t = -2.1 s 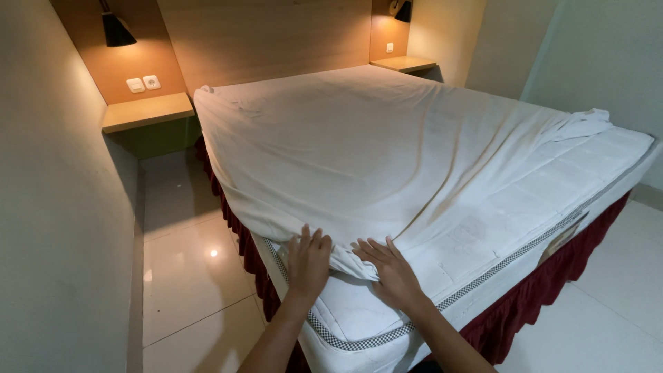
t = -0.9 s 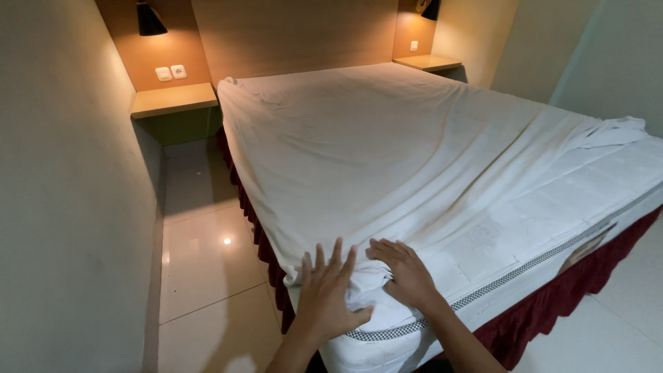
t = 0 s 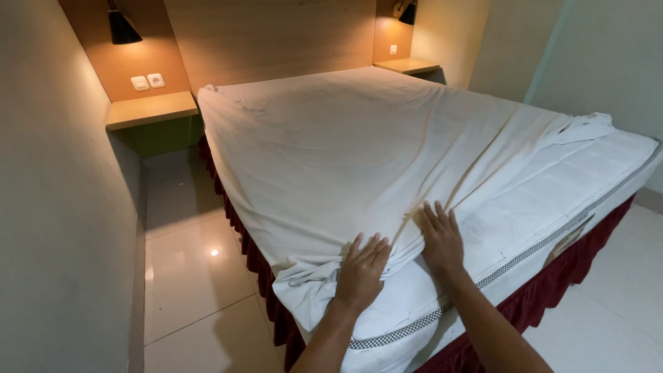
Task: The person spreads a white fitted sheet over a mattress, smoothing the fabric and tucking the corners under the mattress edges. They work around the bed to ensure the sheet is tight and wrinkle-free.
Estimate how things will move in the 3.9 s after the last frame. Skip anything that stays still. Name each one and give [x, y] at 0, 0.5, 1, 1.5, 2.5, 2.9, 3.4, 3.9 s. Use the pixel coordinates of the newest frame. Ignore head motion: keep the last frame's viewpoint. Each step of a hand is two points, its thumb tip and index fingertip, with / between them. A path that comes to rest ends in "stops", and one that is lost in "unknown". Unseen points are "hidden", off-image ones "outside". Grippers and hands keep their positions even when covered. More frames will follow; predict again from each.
left hand: [373, 268]/[388, 246] [379, 267]/[393, 252] [375, 274]/[383, 265] [345, 259]/[345, 256] [346, 303]/[337, 270] [292, 257]/[287, 237] [276, 251]/[268, 246] [279, 265]/[276, 272]
right hand: [424, 231]/[423, 206] [448, 282]/[432, 248] [439, 282]/[423, 245] [386, 286]/[371, 258] [373, 309]/[366, 272] [329, 269]/[329, 251] [322, 274]/[323, 255] [328, 273]/[327, 257]

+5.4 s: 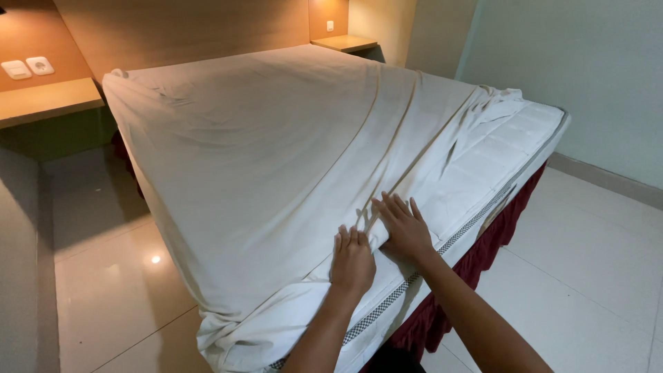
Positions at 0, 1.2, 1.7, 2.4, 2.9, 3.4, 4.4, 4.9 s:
white fitted sheet: [295, 157] [295, 173] [299, 177] [296, 180] [294, 179] [292, 179] [297, 180] [301, 183]
left hand: [364, 250]/[359, 231] [352, 284]/[355, 277] [339, 303]/[346, 284] [348, 321]/[352, 300] [351, 320]/[356, 297] [352, 325]/[365, 303] [346, 332]/[365, 304] [368, 345]/[373, 311]
right hand: [381, 243]/[373, 200] [448, 281]/[420, 249] [375, 309]/[363, 263] [395, 309]/[365, 272] [394, 310]/[368, 271] [400, 319]/[371, 277] [399, 251]/[385, 233] [429, 284]/[411, 259]

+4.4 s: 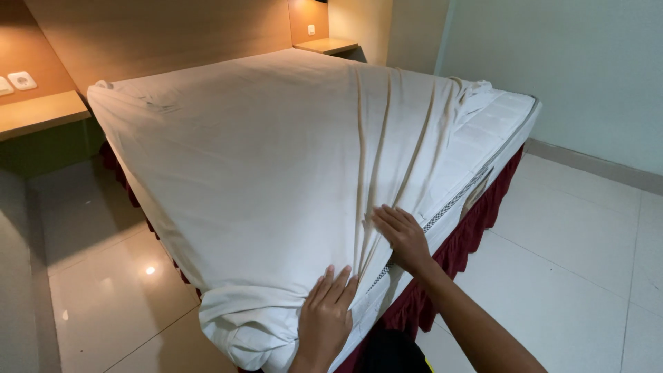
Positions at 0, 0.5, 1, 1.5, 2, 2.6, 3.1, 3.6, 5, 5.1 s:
white fitted sheet: [286, 168] [290, 171] [282, 182] [288, 177] [282, 181] [295, 168] [279, 158] [272, 155] [266, 168] [266, 168]
left hand: [339, 304]/[354, 277] [359, 316]/[363, 285] [394, 276]/[395, 255] [405, 281]/[412, 258] [406, 289]/[409, 264] [350, 267]/[330, 246] [340, 274]/[320, 248] [317, 261]/[299, 234] [445, 147]/[411, 130] [469, 136]/[434, 119]
right hand: [384, 230]/[371, 214] [413, 260]/[396, 237] [418, 262]/[404, 236] [437, 235]/[426, 210] [448, 262]/[436, 233] [360, 234]/[356, 212] [332, 240]/[335, 216] [316, 233]/[321, 211] [622, 142]/[605, 104] [662, 126]/[642, 89]

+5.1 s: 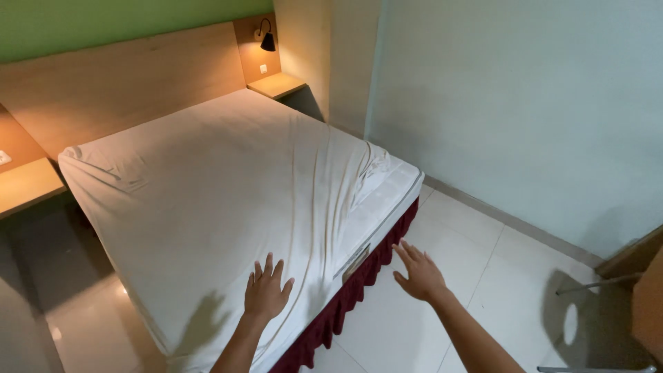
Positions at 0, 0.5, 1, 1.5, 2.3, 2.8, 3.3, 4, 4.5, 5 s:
white fitted sheet: [228, 213] [228, 213] [228, 213] [228, 213] [228, 213] [228, 213] [228, 213] [228, 213] [228, 213] [274, 230]
left hand: [290, 282]/[279, 263] [330, 254]/[316, 236] [351, 209]/[338, 196] [354, 183]/[342, 172] [347, 151]/[333, 146] [325, 146]/[312, 144] [320, 143]/[306, 143] [335, 147]/[323, 151] [341, 167]/[330, 171] [328, 174]/[315, 171]
right hand: [394, 274]/[394, 246] [458, 248]/[460, 222] [470, 208]/[472, 186] [454, 173]/[454, 155] [407, 131]/[400, 118] [371, 119]/[361, 108] [353, 116]/[342, 107] [342, 122]/[330, 118] [343, 148]/[332, 145] [328, 165]/[318, 160]

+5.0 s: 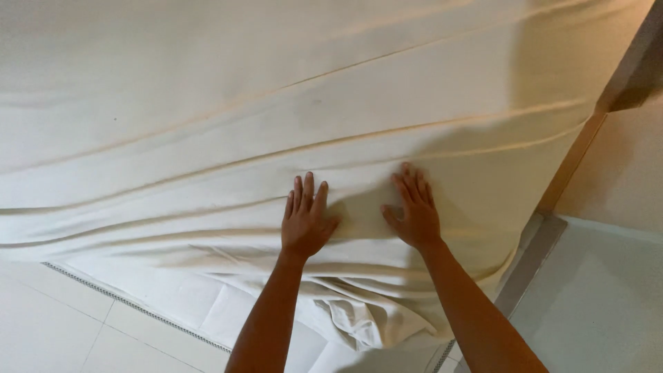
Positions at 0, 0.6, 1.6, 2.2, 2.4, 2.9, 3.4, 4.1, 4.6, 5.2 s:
white fitted sheet: [300, 135] [314, 129] [303, 120] [303, 129] [303, 131] [307, 139] [313, 144] [312, 144] [311, 143] [301, 124]
left hand: [339, 220]/[324, 183] [334, 206]/[334, 188] [344, 239]/[335, 214] [353, 275]/[340, 234] [351, 275]/[344, 238] [348, 276]/[347, 242] [351, 276]/[347, 244] [345, 275]/[344, 244] [341, 274]/[347, 251] [332, 282]/[338, 261]
right hand: [382, 209]/[395, 174] [386, 199]/[390, 178] [387, 255]/[398, 223] [366, 292]/[387, 240] [369, 278]/[384, 241] [374, 279]/[386, 246] [378, 278]/[385, 246] [376, 277]/[375, 252] [379, 276]/[372, 254] [372, 283]/[364, 263]

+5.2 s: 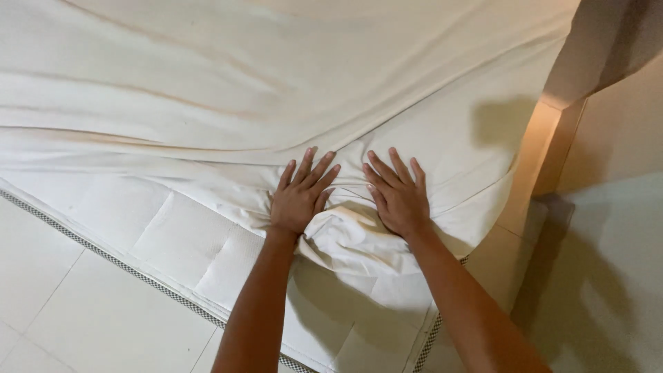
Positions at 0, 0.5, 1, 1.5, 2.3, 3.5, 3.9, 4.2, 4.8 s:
white fitted sheet: [300, 98] [243, 52] [247, 25] [240, 33] [247, 29] [222, 59] [216, 70] [220, 60] [244, 37]
left hand: [330, 190]/[338, 166] [316, 190]/[321, 171] [305, 188]/[312, 171] [302, 178]/[309, 167] [330, 242]/[331, 202] [332, 274]/[328, 244] [335, 296]/[341, 267] [356, 287]/[371, 248] [344, 225]/[358, 205]
right hand: [370, 188]/[363, 166] [360, 179]/[355, 164] [355, 199]/[351, 175] [331, 248]/[339, 191] [333, 248]/[339, 186] [345, 258]/[339, 226] [348, 267]/[351, 220] [367, 250]/[410, 218] [369, 234]/[391, 195]

